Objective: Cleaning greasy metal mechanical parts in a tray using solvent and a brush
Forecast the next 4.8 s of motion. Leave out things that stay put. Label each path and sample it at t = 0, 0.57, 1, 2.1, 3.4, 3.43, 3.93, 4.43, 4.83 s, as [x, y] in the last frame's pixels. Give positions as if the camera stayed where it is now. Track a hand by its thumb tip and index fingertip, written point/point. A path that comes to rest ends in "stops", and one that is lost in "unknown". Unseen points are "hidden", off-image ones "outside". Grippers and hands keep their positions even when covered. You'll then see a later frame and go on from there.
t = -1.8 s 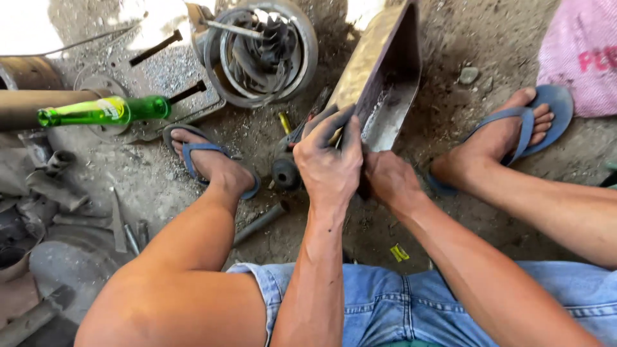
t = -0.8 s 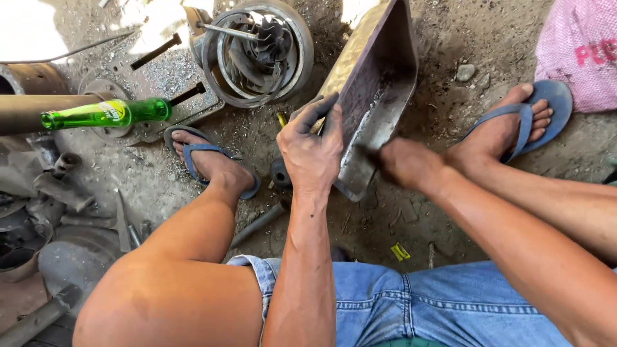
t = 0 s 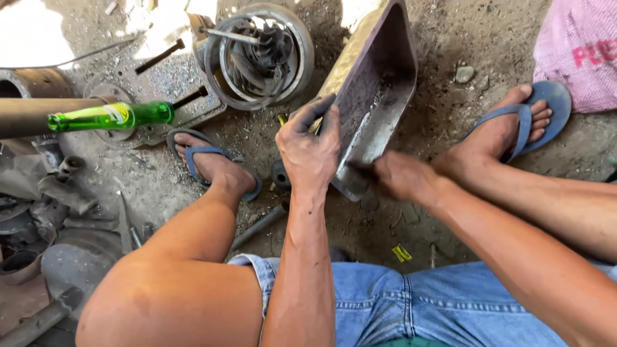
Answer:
rectangular metal tray: [373, 94] [369, 98] [369, 94] [369, 100] [369, 87] [369, 86] [377, 99] outside [395, 86]
long thin metal scraping tool: [366, 168] [362, 184] [483, 145] [451, 183] [483, 157] [489, 166] [449, 166] [463, 83] [459, 152]
left hand: [332, 109]/[332, 98] [331, 108]/[332, 97] [333, 108]/[333, 96] [333, 105]/[332, 94] [336, 92]/[334, 81] [337, 92]/[335, 81] [336, 128]/[336, 93] [462, 80]/[490, 44] [330, 104]/[331, 75]
right hand: [368, 172]/[376, 180] [369, 198]/[373, 198] [394, 127]/[399, 130] [374, 178]/[378, 179] [403, 118]/[401, 127] [404, 114]/[406, 128] [434, 98]/[442, 95] [463, 83]/[457, 105] [477, 84]/[475, 93]

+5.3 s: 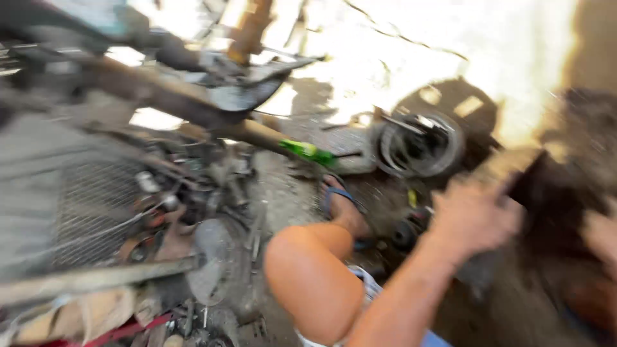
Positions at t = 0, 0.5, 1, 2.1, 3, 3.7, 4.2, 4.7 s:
rectangular metal tray: [506, 183] [502, 192] [489, 175] [487, 175] [485, 172] [482, 176] [484, 174] [487, 182]
long thin metal scraping tool: [538, 295] [487, 328] [471, 229] [482, 222] [506, 289] [484, 220] [503, 292] [474, 225]
left hand: [501, 200]/[507, 164] [474, 200]/[483, 182] [457, 196]/[464, 182] [453, 199]/[462, 185] [452, 200]/[461, 187] [454, 195]/[463, 182] stops
right hand: [564, 206]/[574, 190] [472, 254]/[466, 260] [460, 226]/[461, 230] [466, 217]/[468, 220] [476, 216]/[474, 221] [489, 230]/[491, 238] [481, 232]/[482, 243] [463, 219]/[465, 216]

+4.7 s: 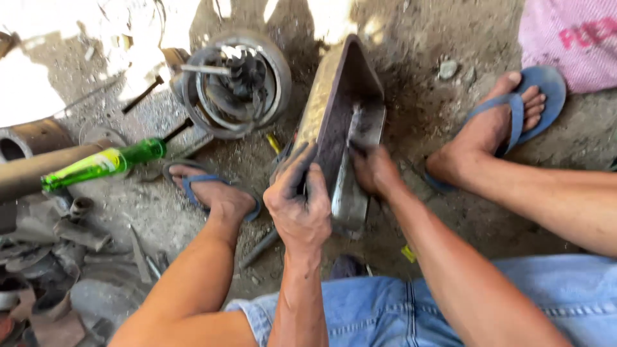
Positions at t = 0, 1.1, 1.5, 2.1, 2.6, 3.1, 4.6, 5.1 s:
rectangular metal tray: [344, 130] [349, 126] [362, 148] [344, 68] [343, 130] [311, 167] [339, 165] [342, 167]
long thin metal scraping tool: [358, 149] [355, 147] [413, 194] [416, 186] [302, 159] [316, 200] [339, 240] [286, 160]
left hand: [310, 162]/[314, 142] [309, 157]/[311, 136] [336, 186]/[314, 126] [332, 160]/[301, 98] [353, 211]/[312, 187] [258, 151]/[237, 127] [271, 150]/[264, 143] [277, 145]/[265, 146]
right hand: [346, 150]/[347, 142] [349, 150]/[347, 144] [387, 125]/[387, 121] [392, 96]/[391, 96] [288, 170]/[304, 153] [300, 221]/[299, 197] [280, 172]/[270, 175] [280, 171]/[279, 172]

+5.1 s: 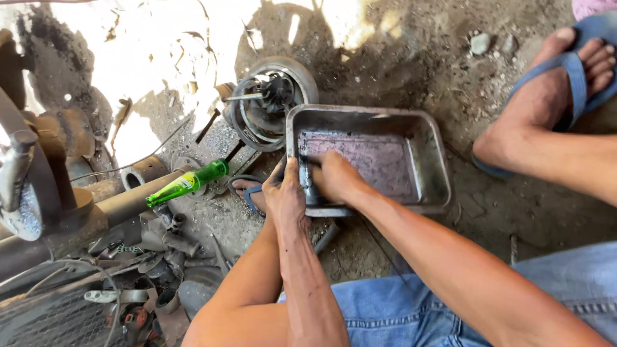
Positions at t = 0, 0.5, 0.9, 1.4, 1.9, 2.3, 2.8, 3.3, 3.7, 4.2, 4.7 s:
rectangular metal tray: [368, 160] [371, 151] [373, 152] [373, 151] [373, 147] [373, 152] [373, 150] [377, 151] stops
long thin metal scraping tool: [313, 161] [319, 160] [316, 157] [322, 152] [317, 149] [321, 161] [319, 158] [322, 145] [319, 133] [314, 140] [399, 180]
right hand: [307, 170]/[310, 172] [313, 169]/[308, 168] [315, 169]/[310, 170] [338, 172]/[334, 174] [334, 175]/[336, 175] [331, 178]/[335, 182] [330, 170]/[326, 176] [334, 171]/[325, 162] [332, 157]/[323, 148] [327, 160]/[317, 154] [338, 148]/[324, 131]

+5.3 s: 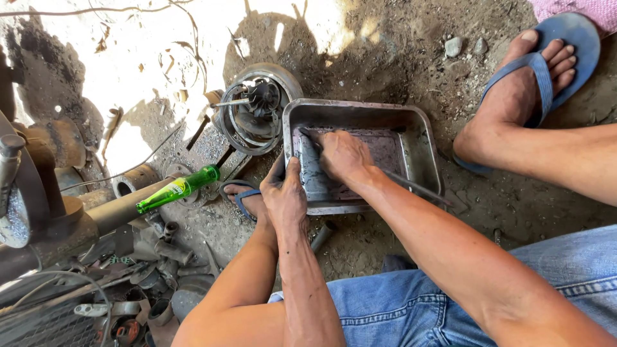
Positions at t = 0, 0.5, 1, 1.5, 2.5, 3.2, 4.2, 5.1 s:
long thin metal scraping tool: [389, 175] [385, 183] [395, 169] [321, 144] [323, 142] [346, 143] [424, 176] [407, 163]
left hand: [300, 156]/[287, 151] [297, 158]/[286, 152] [300, 156]/[288, 148] [303, 156]/[291, 148] [307, 157]/[295, 149] [302, 160]/[292, 152] [298, 151]/[291, 145] [302, 144]/[294, 138]
right hand: [327, 152]/[318, 156] [322, 160]/[316, 165] [334, 152]/[339, 155] [331, 160]/[327, 157] [328, 165]/[332, 162] [355, 157]/[345, 150] [362, 145]/[361, 147] [334, 132]/[332, 124]

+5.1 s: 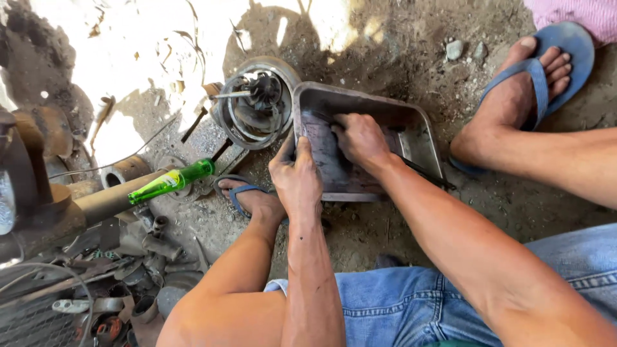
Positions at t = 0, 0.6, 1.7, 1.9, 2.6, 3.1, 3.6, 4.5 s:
rectangular metal tray: [364, 147] [358, 142] [355, 145] [358, 145] [300, 102] [333, 98] [345, 133] [341, 135]
long thin metal scraping tool: [405, 162] [340, 110] [349, 121] [343, 114] [465, 116] [472, 71] [383, 106] [450, 141]
left hand: [306, 137]/[297, 131] [307, 136]/[300, 130] [307, 135]/[298, 127] [308, 131]/[302, 124] [244, 128]/[222, 83] [278, 63]/[278, 22] [323, 78]/[311, 67] [316, 117]/[311, 84]
right hand: [334, 129]/[332, 121] [343, 125]/[342, 116] [354, 127]/[355, 117] [345, 119]/[345, 108] [438, 16]/[434, 41] [450, 34]/[445, 31] [392, 115]/[400, 115] [385, 111]/[395, 118]

